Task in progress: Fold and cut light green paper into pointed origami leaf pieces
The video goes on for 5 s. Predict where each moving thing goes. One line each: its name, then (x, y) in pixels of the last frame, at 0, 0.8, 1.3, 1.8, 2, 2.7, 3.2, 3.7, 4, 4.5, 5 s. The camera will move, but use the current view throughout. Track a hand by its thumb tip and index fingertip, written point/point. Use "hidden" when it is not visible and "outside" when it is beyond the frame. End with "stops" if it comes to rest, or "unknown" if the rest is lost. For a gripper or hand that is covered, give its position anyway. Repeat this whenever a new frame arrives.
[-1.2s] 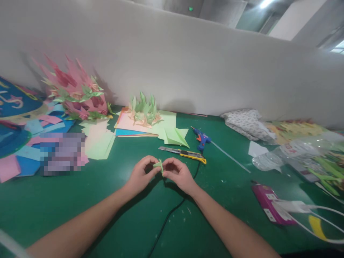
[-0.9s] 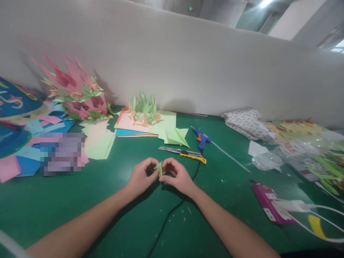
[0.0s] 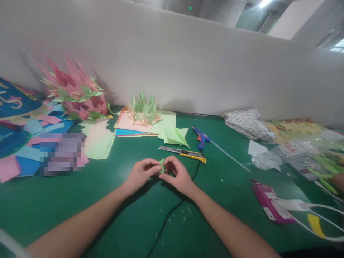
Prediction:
small folded light green paper: (162, 166) (161, 166) (160, 168) (157, 172) (157, 174) (158, 168) (158, 169) (158, 165) stops
left hand: (162, 167)/(161, 166) (161, 168)/(160, 167) (160, 168)/(161, 167) (159, 165)/(158, 169) (160, 165)/(156, 170) (161, 167)/(153, 162) (160, 165)/(154, 162) (161, 166)/(152, 160) (161, 165)/(150, 159) (158, 162)/(159, 160) (160, 164)/(160, 162)
right hand: (160, 176)/(164, 166) (164, 167)/(165, 166) (163, 167)/(164, 165) (161, 170)/(164, 170) (160, 172)/(163, 172) (161, 169)/(166, 169) (161, 169)/(166, 172) (162, 168)/(168, 164) (162, 169)/(167, 170) (165, 168)/(160, 165) (162, 171)/(159, 168)

